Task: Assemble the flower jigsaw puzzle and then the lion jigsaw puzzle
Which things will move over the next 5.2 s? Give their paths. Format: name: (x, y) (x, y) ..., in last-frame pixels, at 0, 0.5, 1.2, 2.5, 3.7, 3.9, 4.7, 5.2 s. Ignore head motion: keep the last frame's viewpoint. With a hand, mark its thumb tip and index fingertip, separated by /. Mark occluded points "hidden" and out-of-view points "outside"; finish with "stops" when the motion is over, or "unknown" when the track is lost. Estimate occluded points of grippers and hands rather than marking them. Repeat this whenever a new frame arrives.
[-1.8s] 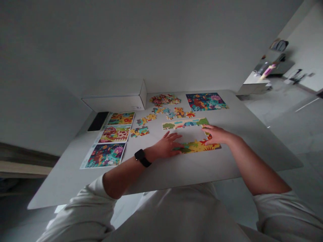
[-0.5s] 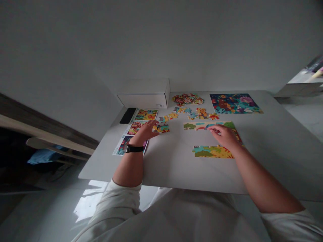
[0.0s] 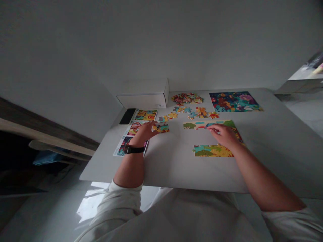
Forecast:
teal and green corner puzzle piece: (164, 128) (164, 128) (173, 132) (189, 152) stops
left hand: (157, 132)/(158, 123) (159, 130)/(160, 120) (176, 134)/(176, 130) (193, 155)/(194, 151) (178, 136)/(179, 130) (156, 122)/(155, 117) unknown

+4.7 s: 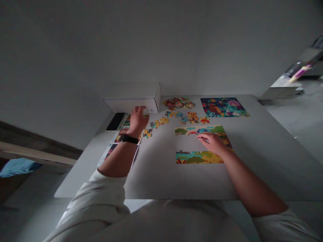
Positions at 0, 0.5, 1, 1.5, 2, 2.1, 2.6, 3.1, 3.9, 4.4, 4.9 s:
yellow puzzle piece: (164, 120) (164, 120) (167, 120) (168, 122) (179, 126) (185, 130) (190, 133) (186, 135) (190, 133) (188, 131) (196, 136)
right hand: (200, 138)/(196, 139) (199, 139)/(195, 140) (199, 139)/(195, 140) (198, 140)/(194, 140) (193, 136)/(191, 125) (189, 135)/(189, 125) (192, 134)/(192, 129) (190, 134)/(190, 131) (194, 130)/(196, 133) (197, 127)/(197, 129) (214, 127)/(211, 124)

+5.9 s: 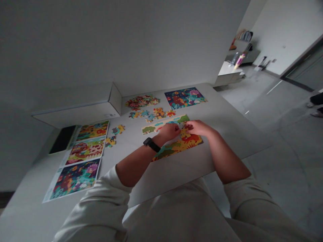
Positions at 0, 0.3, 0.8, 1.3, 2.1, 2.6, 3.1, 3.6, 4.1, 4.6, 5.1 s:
yellow puzzle piece: (184, 132) (184, 133) (184, 132) (180, 128) (176, 136) stops
left hand: (178, 130)/(177, 132) (178, 131)/(177, 133) (179, 129)/(178, 131) (174, 127)/(173, 131) (170, 138)/(173, 134) (171, 137)/(174, 134) (175, 146)/(177, 144) (176, 150)/(177, 143) (176, 150)/(177, 143) (174, 148)/(174, 140) (124, 119)/(125, 115)
right hand: (187, 132)/(185, 130) (187, 133)/(185, 130) (187, 129)/(185, 128) (183, 126)/(182, 124) (176, 130)/(173, 127) (180, 133)/(174, 131) (181, 135)/(176, 134) (180, 136)/(176, 134) (181, 136)/(174, 133) (181, 137)/(175, 135) (162, 123)/(160, 119)

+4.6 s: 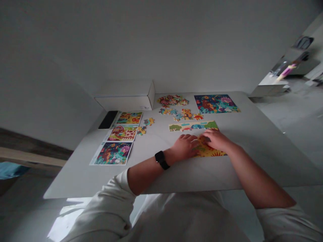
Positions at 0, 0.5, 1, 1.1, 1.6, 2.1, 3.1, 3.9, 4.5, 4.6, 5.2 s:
blue and yellow puzzle piece: (149, 122) (149, 122) (149, 122) (149, 122) (153, 121) (159, 119) (157, 122) stops
orange puzzle piece: (186, 112) (186, 112) (186, 112) (186, 112) (186, 112) (186, 112) (187, 112) (190, 103) (182, 105) (182, 107) (188, 109)
left hand: (198, 150)/(199, 143) (160, 112)/(160, 110) (140, 118)/(142, 117) (141, 120)/(143, 118) (152, 123)/(153, 122) (157, 121)/(159, 116) (153, 121)/(153, 114) stops
right hand: (205, 141)/(199, 138) (191, 124)/(189, 120) (199, 124)/(196, 120) (200, 123)/(197, 120) (204, 122)/(201, 118) (202, 116)/(198, 112) (190, 112)/(185, 111) (191, 106)/(191, 104) (183, 107)/(185, 106) (183, 108)/(184, 108) (190, 120)/(188, 116)

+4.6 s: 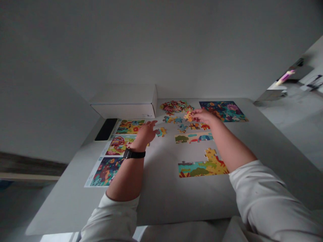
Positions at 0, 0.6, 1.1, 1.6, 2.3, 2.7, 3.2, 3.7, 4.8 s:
orange puzzle piece: (189, 116) (196, 117) stops
brown and green edge puzzle piece: (195, 126) (195, 126) (190, 131) (187, 140) (183, 145) (183, 146) (182, 147) stops
left hand: (155, 131)/(157, 122) (156, 129)/(156, 120) (180, 130)/(178, 125) (183, 136)/(180, 134) (178, 145)/(177, 144) (178, 146)/(179, 140) (179, 147)/(180, 143) (145, 131)/(146, 127) (160, 135)/(158, 132)
right hand: (189, 116)/(190, 115) (197, 129)/(194, 124) (192, 134)/(192, 129) (189, 138)/(189, 135) (187, 150)/(183, 144) (185, 150)/(182, 145) (185, 150)/(182, 146) (190, 139)/(185, 136) (193, 143)/(188, 140)

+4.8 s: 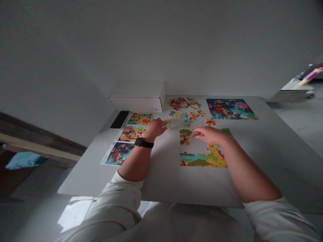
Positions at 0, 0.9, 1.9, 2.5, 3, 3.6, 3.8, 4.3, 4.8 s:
yellow and teal edge puzzle piece: (174, 114) hidden (188, 137) (185, 142) (185, 141) (185, 144) (185, 145) (186, 151) (185, 150)
right hand: (196, 137)/(192, 134) (199, 131)/(195, 128) (190, 142)/(189, 140) (189, 147)/(187, 143) (189, 148)/(188, 143) (188, 149)/(188, 144) (189, 149)/(189, 146) (201, 137)/(199, 133) (234, 155)/(222, 136)

